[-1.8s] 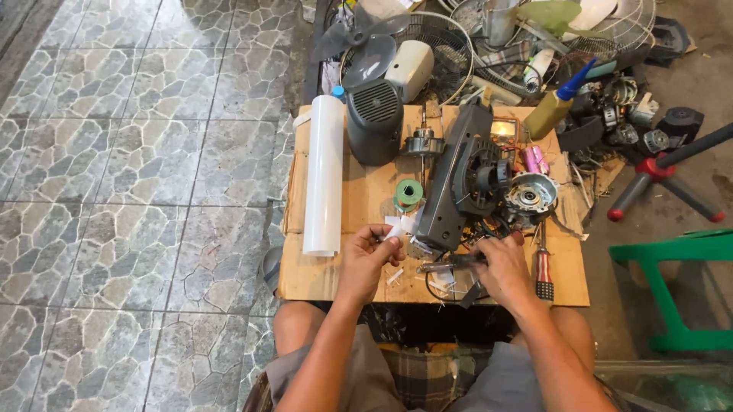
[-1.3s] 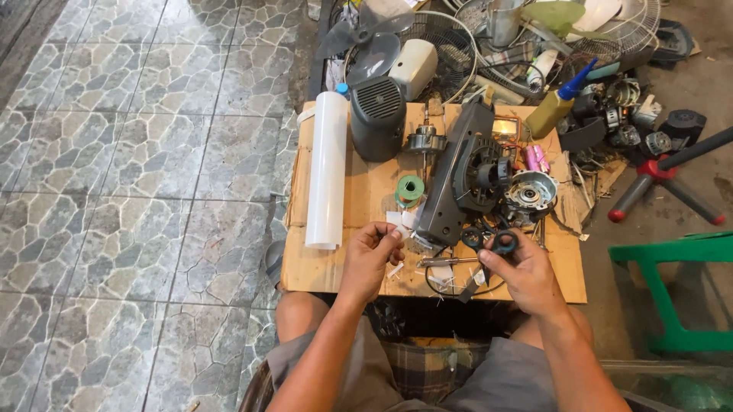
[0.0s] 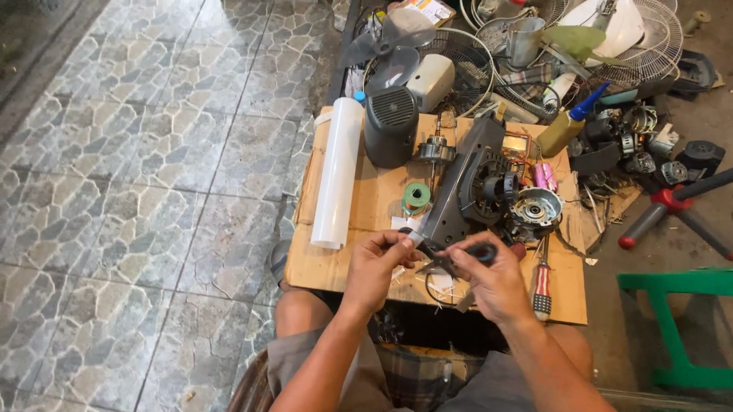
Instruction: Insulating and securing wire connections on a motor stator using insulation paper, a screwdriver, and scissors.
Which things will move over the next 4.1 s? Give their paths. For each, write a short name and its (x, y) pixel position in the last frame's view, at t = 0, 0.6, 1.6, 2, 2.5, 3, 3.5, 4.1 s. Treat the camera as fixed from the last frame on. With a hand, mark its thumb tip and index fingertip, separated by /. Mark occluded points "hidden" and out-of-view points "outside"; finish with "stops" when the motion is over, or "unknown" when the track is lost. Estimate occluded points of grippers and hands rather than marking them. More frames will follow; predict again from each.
black-handled scissors: (456, 255) (437, 262) (411, 267) (412, 266) (414, 265) (415, 266) (467, 249) (462, 247)
small white insulation paper piece: (413, 239) (416, 244) hidden hidden hidden hidden (425, 255) (425, 263)
left hand: (411, 242)/(411, 241) (408, 244)/(408, 240) (413, 250)/(411, 256) (415, 248)/(414, 255) (416, 248)/(416, 257) (416, 253)/(423, 254) (422, 260)/(424, 249) (425, 267)/(426, 253)
right hand: (451, 249)/(457, 243) (437, 275)/(421, 262) (422, 280)/(418, 251) (423, 272)/(419, 246) (425, 271)/(421, 245) (428, 273)/(424, 252) (446, 265)/(438, 254) (435, 267)/(436, 264)

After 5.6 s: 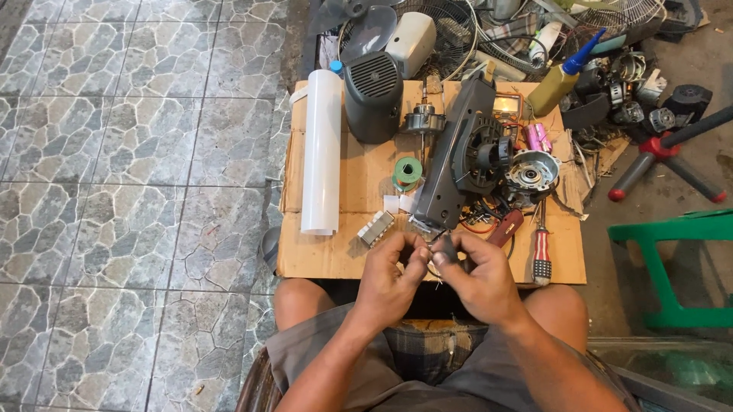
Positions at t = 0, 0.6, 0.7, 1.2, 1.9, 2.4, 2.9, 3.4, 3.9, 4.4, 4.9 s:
black-handled scissors: (448, 246) (465, 230) (464, 234) (448, 245) (481, 234) (466, 229) (487, 238) (464, 233) (475, 248) (466, 254) (459, 252)
small white insulation paper piece: (428, 250) (428, 249) (428, 251) (430, 248) (448, 265) (438, 253) (434, 245) (436, 246) (434, 242) (418, 243) (427, 249)
left hand: (423, 248)/(427, 251) (419, 248)/(426, 251) (420, 250)/(427, 252) (424, 250)/(430, 250) (449, 266)/(448, 266) (434, 253)/(433, 253) (419, 240)/(420, 237) (438, 262)/(443, 256) (440, 257)/(434, 250) (422, 251)/(423, 253) (432, 257)/(431, 262)
right hand: (436, 256)/(433, 256) (437, 256)/(438, 249) (439, 258)/(439, 250) (436, 255)/(433, 252) (510, 216)/(512, 189) (482, 232)/(495, 195) (449, 246)/(460, 240) (442, 244)/(445, 253) (441, 242)/(437, 242) (451, 254)/(449, 239) (437, 260)/(437, 251)

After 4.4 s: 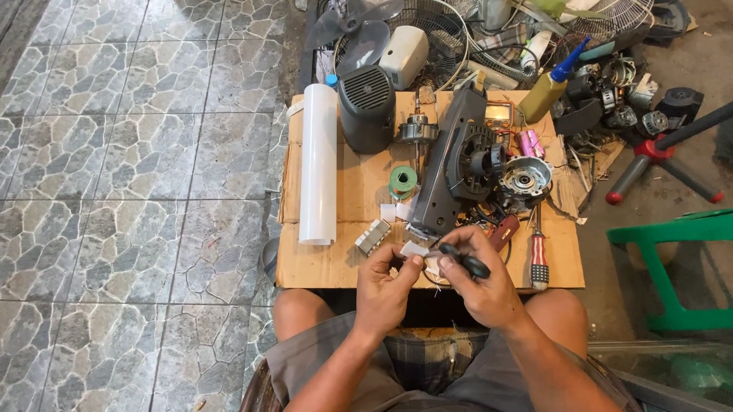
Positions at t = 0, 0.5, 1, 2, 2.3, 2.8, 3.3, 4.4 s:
black-handled scissors: (460, 259) (454, 258) (447, 257) (452, 243) (452, 245) (460, 252) (452, 260) (462, 246)
small white insulation paper piece: (413, 250) (422, 255) (415, 253) (426, 255) (431, 255) (426, 258) (422, 261) (418, 246)
left hand: (417, 257)/(418, 259) (427, 263)/(426, 268) (419, 260)/(421, 268) (426, 262)/(420, 240) (429, 261)/(425, 261) (422, 259)/(427, 260) (422, 258)/(425, 260) (411, 245)/(416, 244)
right hand: (445, 259)/(443, 245) (433, 266)/(432, 257) (425, 264)/(425, 254) (438, 256)/(451, 235) (439, 257)/(449, 235) (433, 257)/(439, 238) (431, 266)/(428, 252) (442, 239)/(442, 233)

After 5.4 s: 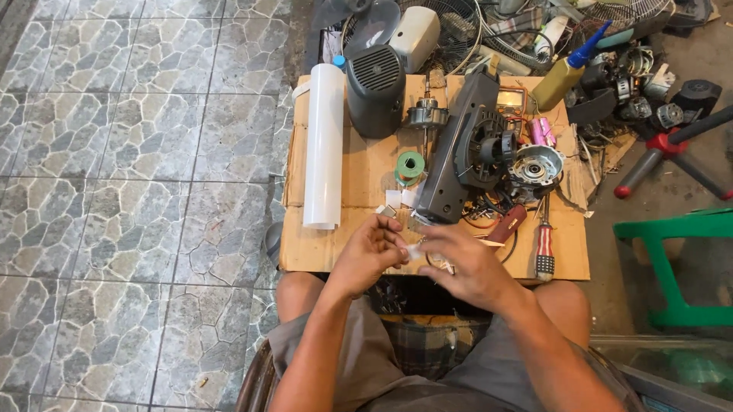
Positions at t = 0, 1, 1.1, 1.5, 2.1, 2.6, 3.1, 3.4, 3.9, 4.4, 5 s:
small white insulation paper piece: (413, 250) (418, 241) (425, 239) (430, 244) (443, 242) (433, 245) (429, 249) (426, 253) (435, 258) stops
grey stator core with white slot liners: (385, 213) (385, 213) (385, 213) (383, 225) (408, 237) (416, 253) (416, 257) (418, 260) (429, 269) (422, 267) (429, 278)
left hand: (404, 256)/(400, 228) (403, 252)/(406, 225) (360, 240)/(389, 192) (368, 235)/(392, 206) (408, 285)/(396, 214) (415, 299)/(415, 224) (413, 301)/(417, 224) (413, 302)/(419, 230) (426, 310)/(432, 233) (422, 315)/(418, 234) (424, 325)/(428, 243)
right hand: (420, 269)/(419, 251) (421, 254)/(424, 254) (429, 251)/(431, 249) (432, 255)/(430, 228) (443, 254)/(444, 237) (440, 253)/(436, 245) (440, 258)/(428, 257) (440, 260)/(434, 264) (450, 267)/(438, 259) (453, 270)/(450, 256) (447, 271)/(447, 270)

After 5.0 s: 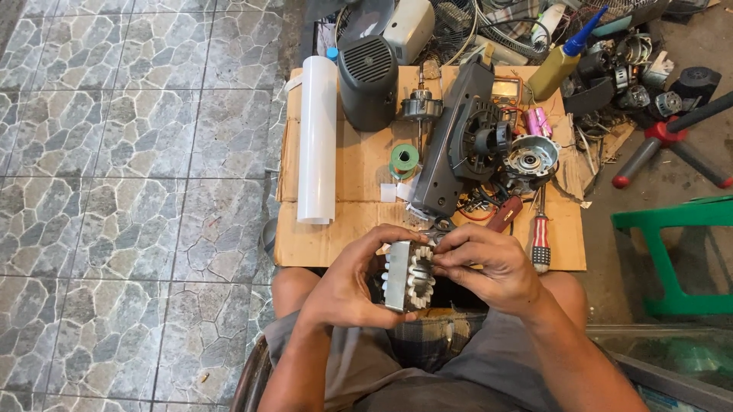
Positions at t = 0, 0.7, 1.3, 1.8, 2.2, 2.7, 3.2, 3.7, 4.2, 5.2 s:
grey stator core with white slot liners: (407, 276) (410, 276) (413, 276) (416, 274) (417, 275) (414, 273) (409, 272) (418, 255) (452, 248) (448, 253)
left hand: (415, 321)/(418, 238) (417, 320)/(421, 237) (423, 317)/(428, 236) (425, 312)/(433, 234) (415, 310)/(432, 237) (414, 309)/(429, 235) (415, 316)/(416, 234) (426, 293)/(416, 207) (432, 282)/(438, 242) (442, 295)/(444, 275)
right hand: (439, 265)/(438, 265) (441, 256)/(440, 239) (431, 266)/(433, 241) (429, 263)/(426, 240) (427, 260)/(424, 240) (432, 263)/(428, 242) (438, 256)/(434, 241) (431, 290)/(418, 227) (501, 217)/(432, 243) (477, 211)/(429, 255)

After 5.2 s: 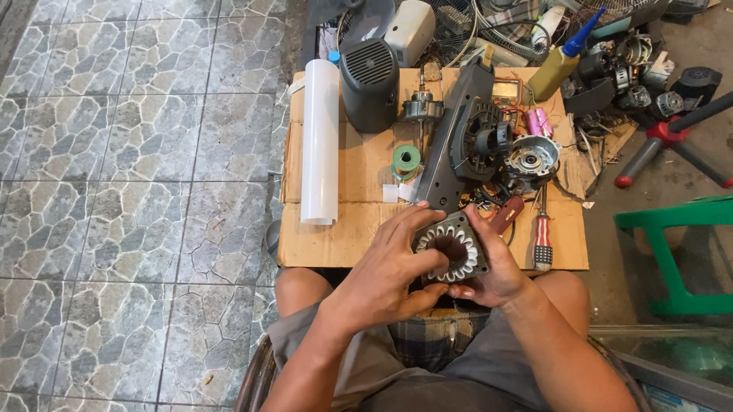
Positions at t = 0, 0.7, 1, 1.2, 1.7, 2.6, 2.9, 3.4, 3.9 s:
small white insulation paper piece: hidden hidden hidden hidden hidden (432, 238) (422, 235) (426, 223) (426, 223)
grey stator core with white slot liners: (449, 250) (452, 250) (454, 249) (451, 237) (440, 225) (416, 223) (406, 220) (382, 202) (384, 206)
left hand: (443, 291)/(445, 271) (443, 279)/(436, 217) (446, 282)/(431, 209) (452, 277)/(407, 203) (449, 269)/(407, 213) (397, 238)/(409, 216) (399, 239)/(396, 198) (379, 211)/(364, 207) (383, 207)/(362, 212)
right hand: (478, 208)/(431, 252) (489, 218)/(439, 241) (493, 213)/(437, 232) (497, 211)/(435, 220) (478, 227)/(448, 207) (441, 228)/(438, 210) (421, 240)/(422, 233) (438, 230)/(441, 227) (436, 226)/(438, 226)

